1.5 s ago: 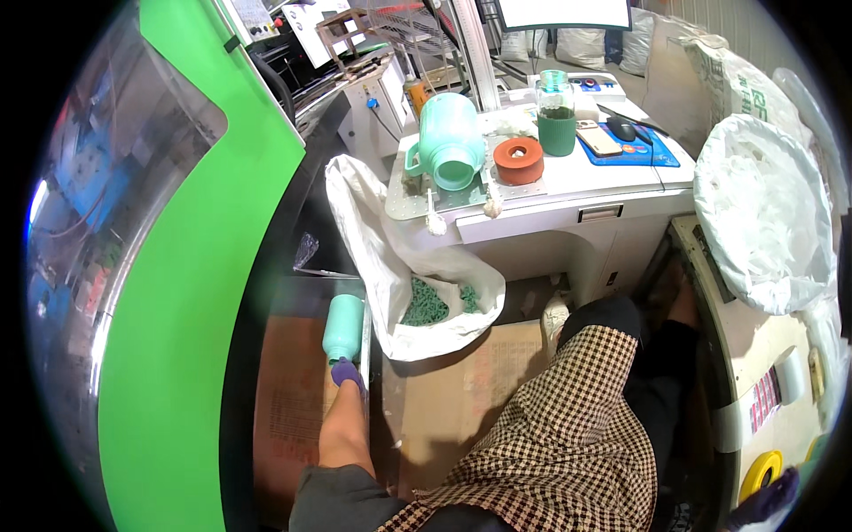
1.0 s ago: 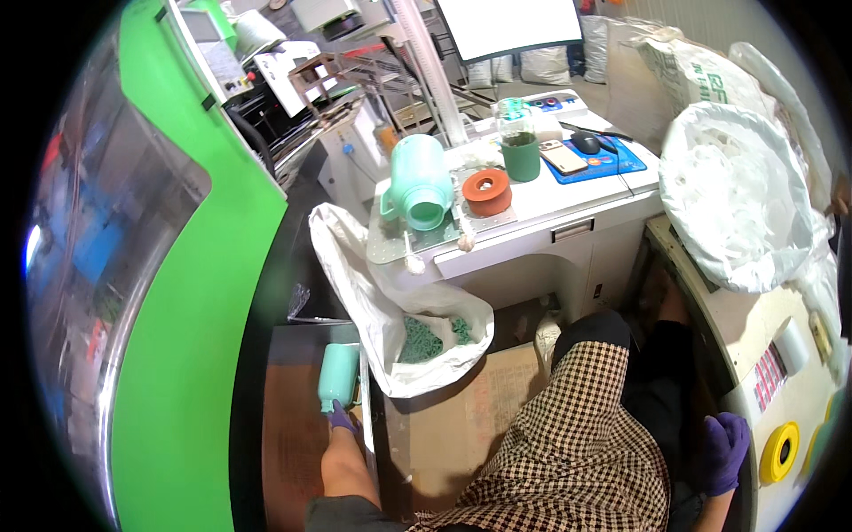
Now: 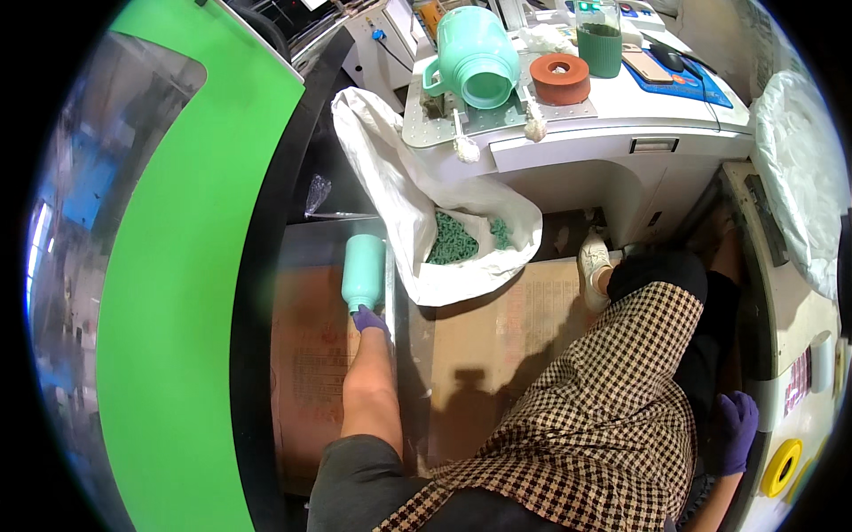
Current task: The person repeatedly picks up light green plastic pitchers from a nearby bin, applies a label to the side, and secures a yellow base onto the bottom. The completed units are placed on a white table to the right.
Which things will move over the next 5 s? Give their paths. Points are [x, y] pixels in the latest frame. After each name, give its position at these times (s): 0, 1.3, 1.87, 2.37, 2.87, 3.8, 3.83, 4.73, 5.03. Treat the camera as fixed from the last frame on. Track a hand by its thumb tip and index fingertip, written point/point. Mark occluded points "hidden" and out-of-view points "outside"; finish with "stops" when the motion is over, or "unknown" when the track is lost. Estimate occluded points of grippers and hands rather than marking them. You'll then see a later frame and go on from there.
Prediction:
light green plastic pitcher: [363, 271] [343, 258] stops
light green plastic pitcher: hidden [351, 338] [338, 343] [467, 292] [595, 347] [566, 348] [568, 348] [548, 354] [543, 344]
green plastic sprue: hidden hidden hidden [522, 279] [609, 365] [631, 408] [632, 410] hidden hidden
left hand: [352, 309]/[352, 308] [375, 353]/[337, 344] [356, 364]/[325, 366] [430, 358]/[418, 347] [541, 383]/[530, 296] [627, 414]/[659, 373] [628, 415]/[657, 374] [571, 381]/[555, 321] [548, 374]/[494, 300]
right hand: [721, 409]/[723, 394] [684, 415]/[684, 398] [678, 415]/[680, 396] [636, 422]/[692, 345] [605, 396]/[642, 344] [631, 430]/[635, 400] [641, 429]/[644, 401] [566, 333]/[570, 272] [781, 260]/[796, 242]

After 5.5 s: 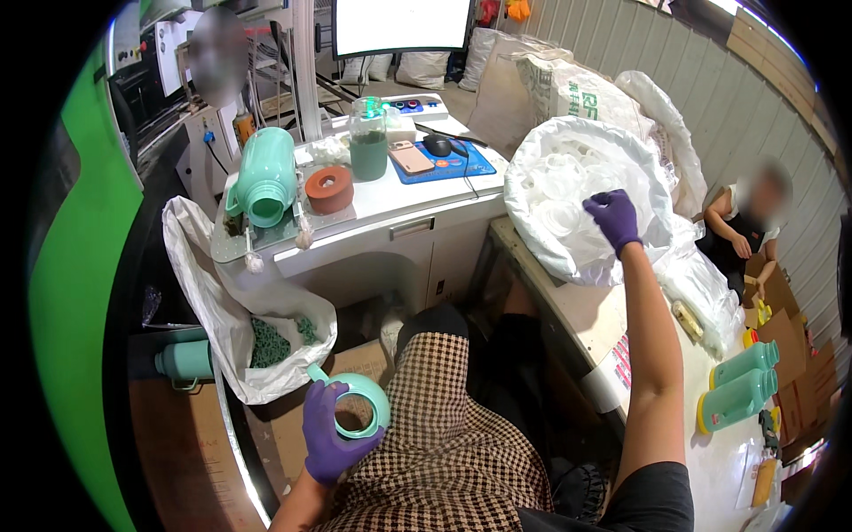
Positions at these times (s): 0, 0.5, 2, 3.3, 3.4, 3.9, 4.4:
light green plastic pitcher: [355, 404] [368, 393] [429, 393] [435, 387] [411, 378] [223, 363] [210, 217]
light green plastic pitcher: [266, 177] [266, 177] [266, 177] [266, 177] [266, 177] [276, 167] [400, 346]
translucent white ring: [595, 206] [480, 321] hidden hidden hidden hidden hidden
small red and white label: hidden hidden [628, 369] [447, 340] [402, 312] hidden hidden
left hand: [378, 431]/[338, 389] [396, 418]/[360, 369] [408, 450]/[432, 458] [431, 474]/[467, 474] [413, 471]/[412, 440] [183, 434]/[169, 415] [236, 280]/[194, 269]
right hand: [585, 204]/[589, 204] [480, 350]/[480, 336] [626, 372]/[634, 367] [471, 326]/[490, 308] [493, 298]/[510, 276] [294, 217]/[288, 203] [481, 407]/[500, 379]

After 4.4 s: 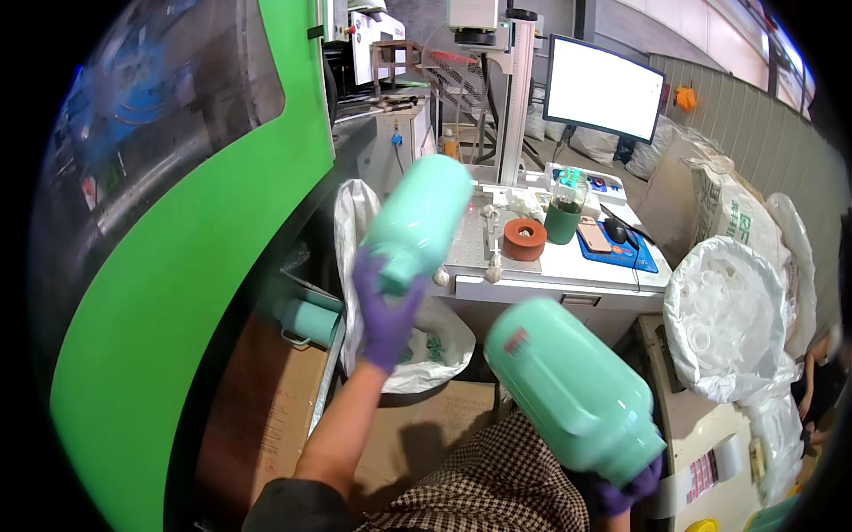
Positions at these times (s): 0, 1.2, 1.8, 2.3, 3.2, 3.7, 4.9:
light green plastic pitcher: [418, 219] [463, 202] stops
light green plastic pitcher: [572, 388] [600, 490] [545, 411] [639, 474] [698, 497] hidden hidden
yellow round base: [703, 525] [703, 525] [701, 531] [679, 484] [704, 492] outside outside
left hand: [418, 281]/[385, 255] [565, 516]/[631, 462] [461, 357]/[478, 341] [530, 426]/[541, 434] [609, 526]/[670, 456] [581, 487]/[591, 479] [531, 415]/[530, 399]
right hand: [592, 461]/[616, 442] [574, 502]/[603, 466] outside/[707, 526] [677, 515]/[686, 476] [622, 525]/[679, 516] unknown

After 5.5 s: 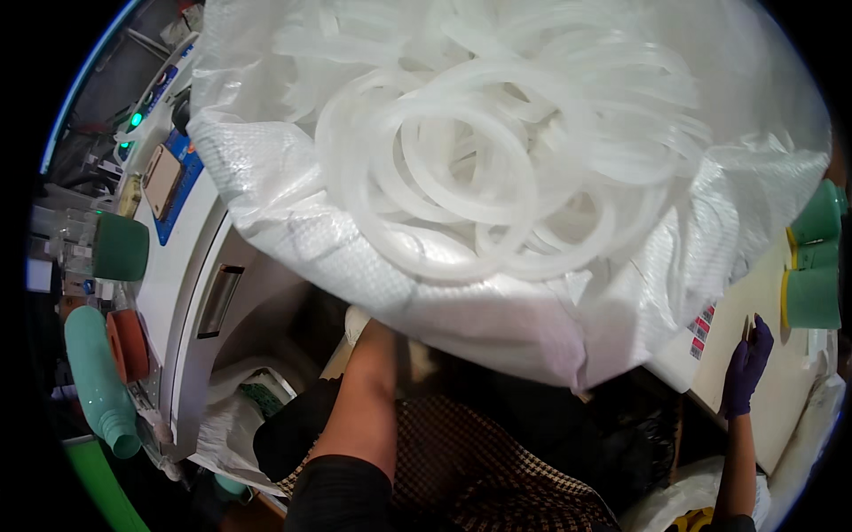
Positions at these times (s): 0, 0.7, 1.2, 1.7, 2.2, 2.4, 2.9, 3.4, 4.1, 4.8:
left hand: [414, 279]/[403, 258] [427, 335]/[428, 315] [440, 344]/[430, 326] [388, 344]/[381, 322] [417, 346]/[415, 312] [305, 440]/[290, 420] [340, 501]/[312, 509] [337, 507]/[308, 512] [272, 487]/[258, 481] [260, 473]/[254, 458]
right hand: [747, 343]/[757, 317] [741, 340]/[746, 312] [732, 324]/[737, 306] [732, 321]/[735, 308] [728, 293]/[729, 278] [733, 288]/[735, 272] [735, 292]/[736, 285] [738, 282]/[740, 267] [734, 287]/[740, 275] [756, 292]/[758, 279]

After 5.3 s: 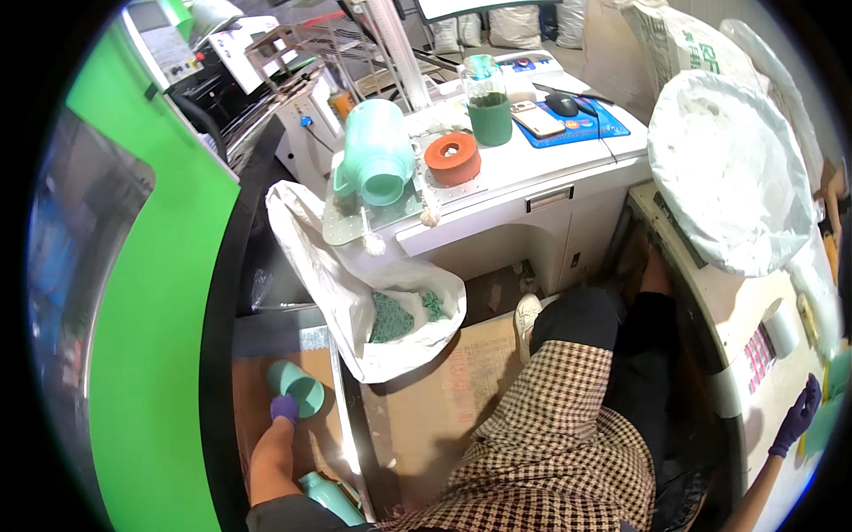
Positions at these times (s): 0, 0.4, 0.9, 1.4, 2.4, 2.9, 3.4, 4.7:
light green plastic pitcher: [294, 387] [293, 344] [511, 391] [507, 394] [497, 378] [469, 428] [484, 408] [479, 407]
translucent white ring: hidden hidden hidden hidden hidden hidden [726, 197] [521, 408]
green plastic sprue: hidden hidden [558, 386] [531, 386] hidden hidden hidden hidden
left hand: [292, 403]/[288, 405] [288, 369]/[284, 374] [440, 366]/[429, 355] [550, 392]/[522, 338] [575, 400]/[600, 378] [499, 431]/[470, 395] [511, 422]/[482, 383] [530, 415]/[520, 359]
right hand: [805, 391]/[808, 380] [606, 373]/[608, 347] [538, 428]/[582, 343] [539, 433]/[542, 388] [584, 437]/[584, 425] [476, 375]/[458, 311] [726, 219]/[722, 209] [530, 425]/[523, 419]

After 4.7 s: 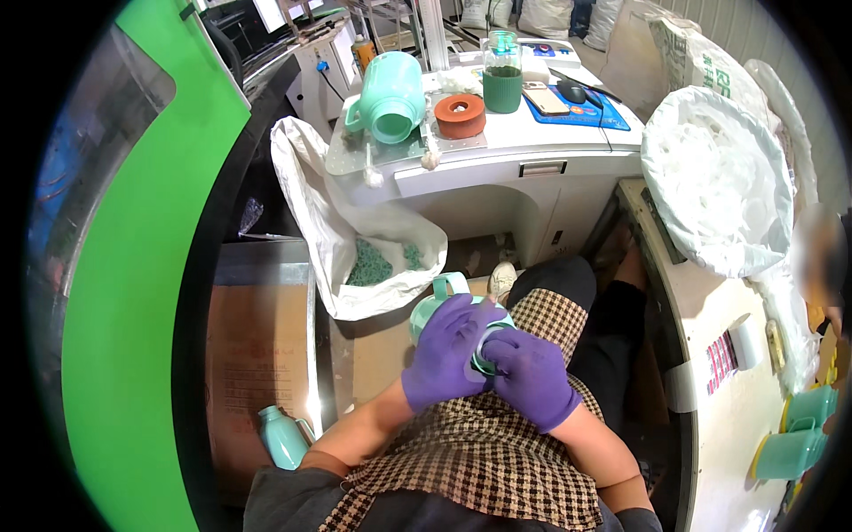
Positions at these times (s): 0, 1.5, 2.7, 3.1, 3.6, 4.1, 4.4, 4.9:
light green plastic pitcher: [455, 323] [530, 341] [344, 298] [270, 236] [393, 102] [383, 98] [400, 100] [400, 100]
light green plastic pitcher: [391, 97] [391, 97] [391, 97] [389, 132] [598, 370] [546, 429] [525, 435] [482, 291]
left hand: [496, 360]/[496, 297] [491, 416]/[499, 419] [310, 368]/[288, 353] [271, 325]/[238, 314] [421, 150]/[405, 118] [424, 143]/[386, 105] [467, 481]/[584, 399] [408, 213]/[416, 182]
right hand: [495, 368]/[489, 360] [706, 389]/[710, 393] [452, 193]/[431, 164] [427, 187]/[420, 175] [676, 413]/[683, 390] [560, 461]/[586, 430] [501, 437]/[519, 397] [603, 512]/[604, 508]

